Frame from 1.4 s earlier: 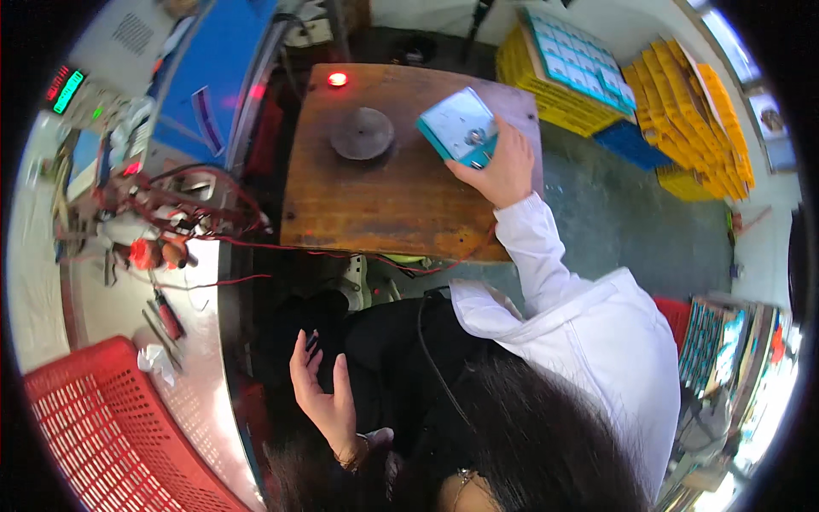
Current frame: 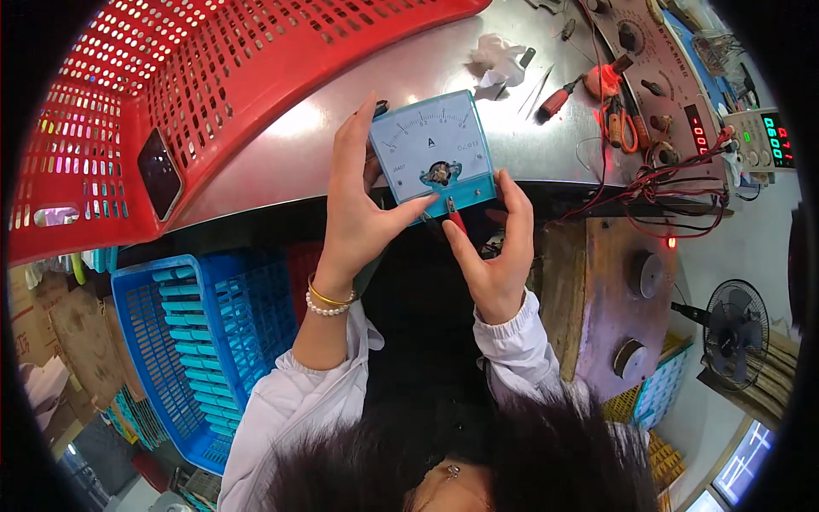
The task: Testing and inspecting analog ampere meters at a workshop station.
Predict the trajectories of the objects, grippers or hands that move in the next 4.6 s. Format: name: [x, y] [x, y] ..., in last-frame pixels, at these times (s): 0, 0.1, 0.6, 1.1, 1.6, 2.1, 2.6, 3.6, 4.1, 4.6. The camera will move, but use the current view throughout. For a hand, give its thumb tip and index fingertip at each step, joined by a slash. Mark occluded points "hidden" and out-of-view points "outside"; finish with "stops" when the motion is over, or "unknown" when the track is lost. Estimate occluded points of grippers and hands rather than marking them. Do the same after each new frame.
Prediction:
teal analog ampere meter: [433, 154] [432, 155] [501, 205] [561, 253] [583, 247] [625, 267] [678, 270] [534, 168] [537, 171] [529, 169]
red alligator clip lead: [456, 219] [456, 220] [515, 269] [564, 314] [586, 307] [617, 315] [599, 292] [546, 231] [540, 236] [539, 235]
black alligator clip lead: [434, 229] [434, 230] [492, 271] [549, 314] hidden hidden hidden [529, 240] [527, 242] [522, 240]
left hand: [432, 198]/[372, 98] [428, 197]/[369, 95] [489, 244]/[451, 154] [545, 288]/[544, 208] [570, 280]/[558, 199] [595, 312]/[614, 245] [562, 268]/[573, 217] [521, 208]/[478, 104] [520, 212]/[480, 108] [510, 208]/[474, 110]
right hand: [451, 228]/[507, 171] [449, 226]/[506, 170] [490, 278]/[563, 199] [522, 316]/[607, 261] [557, 303]/[623, 256] [586, 300]/[657, 276] [660, 259]/[677, 275] [532, 243]/[587, 192] [531, 250]/[552, 225] [535, 247]/[545, 232]

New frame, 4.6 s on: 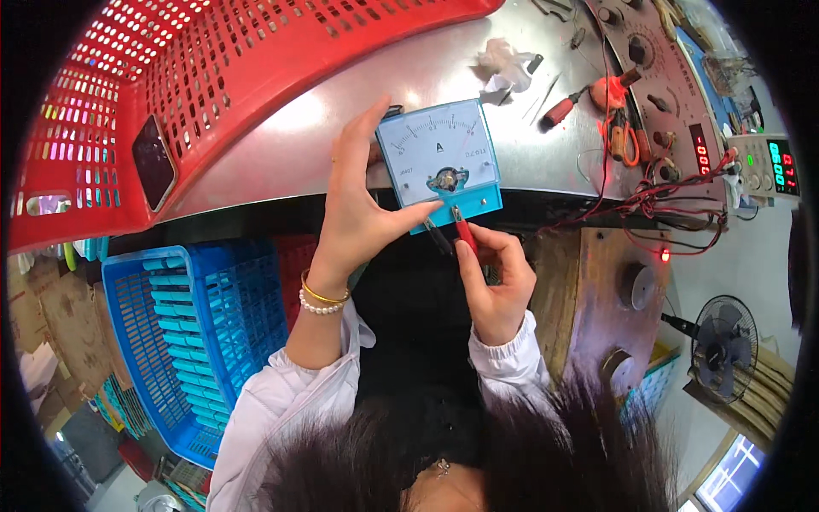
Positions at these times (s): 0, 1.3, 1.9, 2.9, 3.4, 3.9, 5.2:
teal analog ampere meter: [440, 163] [474, 226] [505, 251] [134, 342] [160, 337] [157, 325] [157, 325]
large red plastic basket: [192, 77] [192, 77] [192, 77] [192, 77] [192, 77] [192, 12] outside
black smartphone: [154, 163] [154, 163] [154, 163] [154, 163] [154, 163] [157, 154] [138, 207]
red alligator clip lead: [465, 233] [515, 314] [528, 326] [550, 245] [559, 194] hidden hidden
black alligator clip lead: [439, 239] [487, 317] [506, 326] hidden hidden hidden hidden
left hand: [430, 204]/[384, 102] [493, 289]/[465, 182] [523, 305]/[515, 204] [117, 382]/[116, 371] [143, 335]/[130, 318] [155, 162]/[101, 174] [131, 242]/[94, 235]
right hand: [460, 246]/[473, 230] [500, 319]/[516, 305] [516, 332]/[533, 320] [475, 237]/[476, 220] [570, 231]/[573, 203] unknown

